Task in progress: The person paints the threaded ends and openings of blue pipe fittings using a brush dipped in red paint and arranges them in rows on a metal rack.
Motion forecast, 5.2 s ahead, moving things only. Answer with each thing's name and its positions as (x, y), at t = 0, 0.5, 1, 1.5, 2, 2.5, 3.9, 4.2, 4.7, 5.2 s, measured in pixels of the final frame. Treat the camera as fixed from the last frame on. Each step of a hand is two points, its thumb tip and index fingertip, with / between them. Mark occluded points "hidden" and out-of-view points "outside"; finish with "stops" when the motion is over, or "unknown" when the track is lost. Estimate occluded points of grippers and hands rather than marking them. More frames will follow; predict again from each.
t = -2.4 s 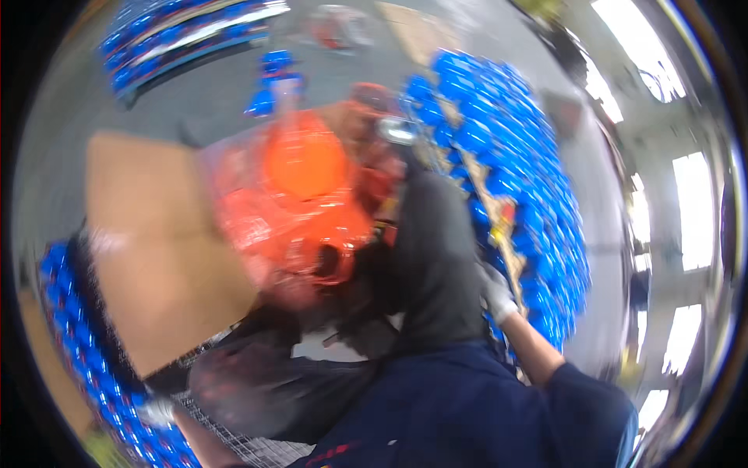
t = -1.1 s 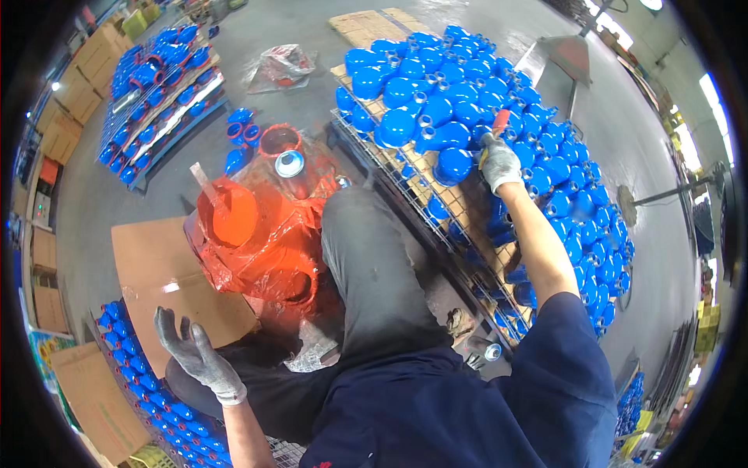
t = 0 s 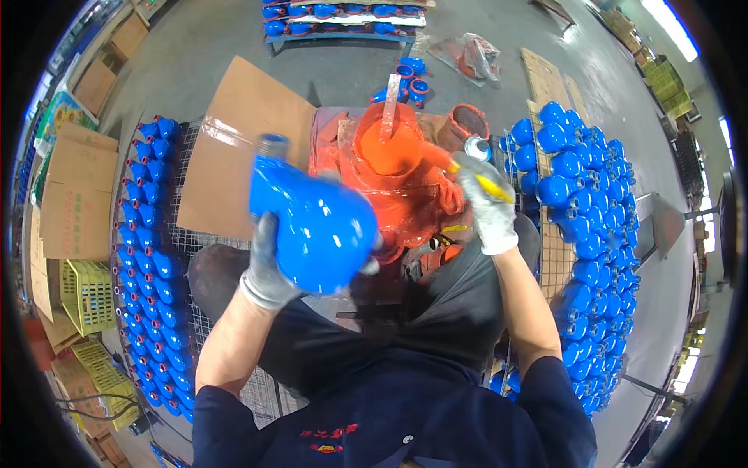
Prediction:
yellow-handled paintbrush: (465, 173) (421, 182) (520, 217) (509, 246) (462, 294) (462, 233) (540, 220) (503, 210) (495, 284) (472, 250)
blue pipe fitting: (313, 222) (283, 195) (351, 246) (381, 285) (387, 301) (354, 320) (393, 289) (405, 315) (387, 286) (344, 232)
left hand: (253, 211)/(335, 179) (252, 187)/(290, 158) (368, 255)/(359, 211) (383, 296)/(394, 248) (389, 294)/(397, 264) (324, 274)/(403, 327) (380, 286)/(398, 279) (385, 307)/(418, 312) (397, 296)/(388, 253) (313, 222)/(367, 214)
right hand: (462, 173)/(459, 156) (425, 184)/(417, 176) (504, 223)/(504, 203) (477, 277)/(480, 259) (449, 310)/(455, 286) (465, 261)/(473, 250) (493, 238)/(509, 213) (480, 229)/(477, 198) (462, 297)/(479, 281) (466, 270)/(471, 252)

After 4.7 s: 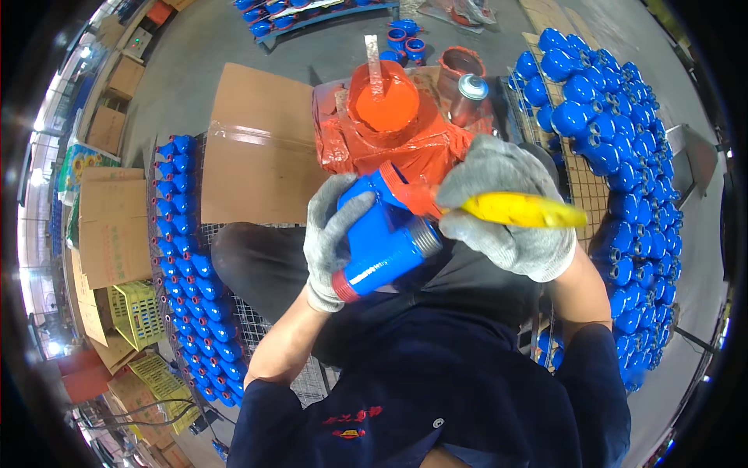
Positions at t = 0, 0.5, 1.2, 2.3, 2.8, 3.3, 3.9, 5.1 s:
yellow-handled paintbrush: (473, 206) (461, 180) (485, 115) (413, 205) (432, 182) (465, 151) (523, 128) (532, 131)
blue pipe fitting: (381, 234) (334, 188) (360, 223) (365, 223) (371, 242) (350, 259) (198, 212) hidden
left hand: (398, 245)/(370, 197) (298, 183)/(358, 168) (387, 241)/(352, 198) (363, 227)/(375, 207) (321, 227)/(399, 223) (348, 250)/(405, 274) (172, 253)/(208, 202) (213, 249)/(193, 253)
right hand: (440, 227)/(447, 202) (460, 204)/(459, 181) (485, 114)/(469, 95) (411, 217)/(396, 196) (448, 208)/(428, 195) (459, 185)/(463, 173) (519, 140)/(520, 119) (515, 142)/(511, 123)

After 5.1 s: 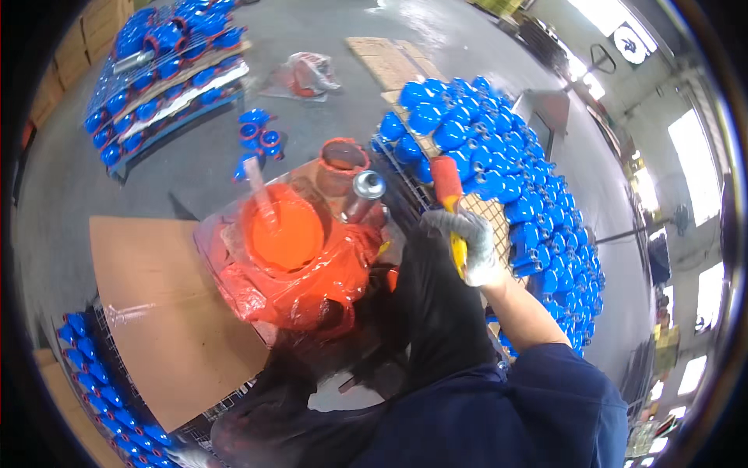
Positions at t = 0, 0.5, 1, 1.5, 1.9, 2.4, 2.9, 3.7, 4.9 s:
yellow-handled paintbrush: (453, 216) (487, 170) (529, 249) (349, 255) (340, 260) (478, 287) (483, 310) (456, 327) (358, 261)
blue pipe fitting: (485, 185) (476, 180) (470, 325) (244, 398) (249, 391) (352, 378) (380, 381) (418, 452) (246, 357)
left hand: (174, 435)/(161, 448) (136, 434)/(114, 443) (487, 338)/(459, 270) (215, 426)/(225, 345) (242, 404)/(225, 343) (363, 370)/(334, 347) (391, 383)/(365, 351) (361, 440)/(455, 420) (250, 375)/(247, 327)
right hand: (441, 233)/(431, 217) (470, 181)/(479, 176) (503, 307)/(515, 277) (352, 259)/(338, 253) (344, 258)/(330, 257) (462, 316)/(454, 301) (468, 346)/(464, 338) (473, 335)/(464, 336) (363, 268)/(353, 260)

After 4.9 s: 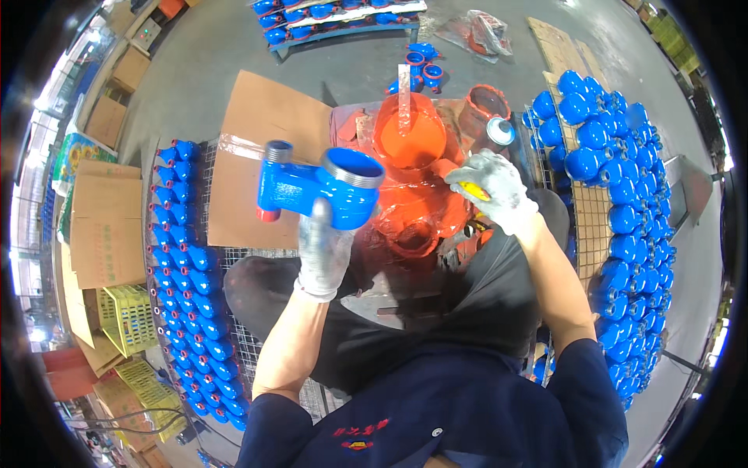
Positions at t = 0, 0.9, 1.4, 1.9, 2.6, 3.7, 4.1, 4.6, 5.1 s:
yellow-handled paintbrush: (460, 183) (541, 204) (511, 276) (481, 217) (503, 183) (497, 225) (494, 180) (542, 186) (508, 184)
blue pipe fitting: (321, 187) (445, 307) (375, 236) (370, 234) (410, 284) (392, 298) (369, 294) (177, 254) (208, 232)
left hand: (314, 201)/(338, 175) (430, 302)/(454, 292) (406, 256)/(376, 223) (326, 220)/(395, 213) (427, 296)/(408, 252) (368, 269)/(437, 277) (355, 268)/(428, 268) (174, 298)/(188, 243) (226, 230)/(195, 237)
right hand: (461, 190)/(457, 179) (513, 235)/(511, 205) (491, 293)/(504, 273) (482, 237)/(482, 222) (499, 187)/(485, 178) (505, 252)/(505, 240) (486, 205)/(495, 193) (542, 205)/(545, 198) (505, 195)/(506, 184)

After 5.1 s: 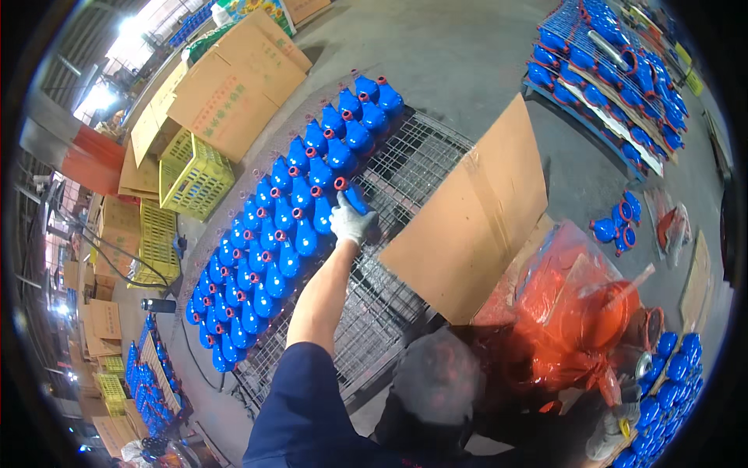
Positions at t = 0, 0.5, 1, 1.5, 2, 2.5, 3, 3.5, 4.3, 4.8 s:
yellow-handled paintbrush: (617, 409) (613, 405) (655, 429) hidden (617, 462) outside outside outside (625, 389) (601, 362)
blue pipe fitting: (652, 432) (653, 426) (654, 420) hidden outside outside outside outside (534, 419) (573, 364)
left hand: (373, 215)/(335, 191) (343, 212)/(331, 197) (321, 294)/(294, 276) (592, 411)/(607, 373) outside/(570, 438) (500, 464)/(535, 443) outside/(522, 454) outside (518, 377)/(563, 355) (536, 338)/(571, 320)
right hand: (609, 415)/(616, 408) (601, 400)/(609, 399) (646, 427)/(651, 421) unknown

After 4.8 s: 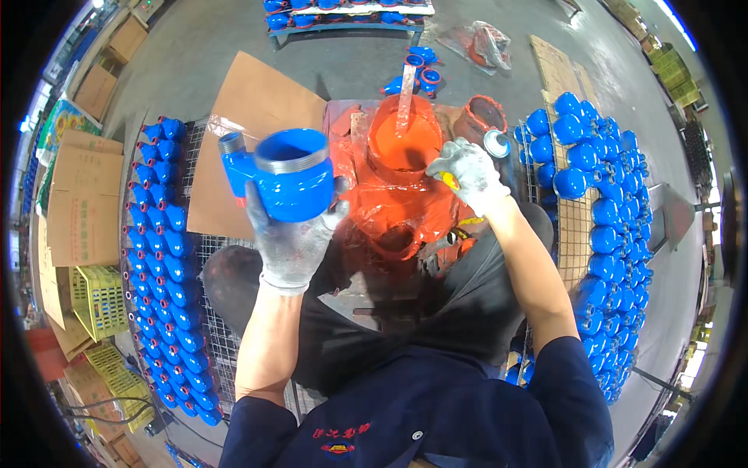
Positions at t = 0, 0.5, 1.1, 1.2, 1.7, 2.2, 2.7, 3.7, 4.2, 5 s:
yellow-handled paintbrush: (442, 173) (550, 242) (535, 226) (532, 242) (500, 301) (513, 250) (515, 202) (485, 258) (495, 198) (484, 210)
blue pipe fitting: (280, 175) (391, 256) (430, 316) (428, 314) (366, 249) (367, 252) (396, 291) (396, 298) (358, 276) (153, 216)
left hand: (248, 186)/(302, 155) (392, 259)/(387, 230) (411, 308)/(445, 310) (416, 305)/(443, 299) (395, 270)/(374, 225) (332, 237)/(394, 234) (414, 308)/(400, 263) (365, 272)/(428, 279) (352, 257)/(410, 265) (152, 213)/(144, 213)
right hand: (445, 177)/(438, 174) (516, 238)/(537, 220) (504, 260)/(508, 233) (500, 271)/(505, 247) (483, 315)/(496, 302) (514, 272)/(514, 259) (513, 210)/(492, 201) (487, 278)/(483, 268) (487, 217)/(493, 208) (465, 230)/(479, 220)

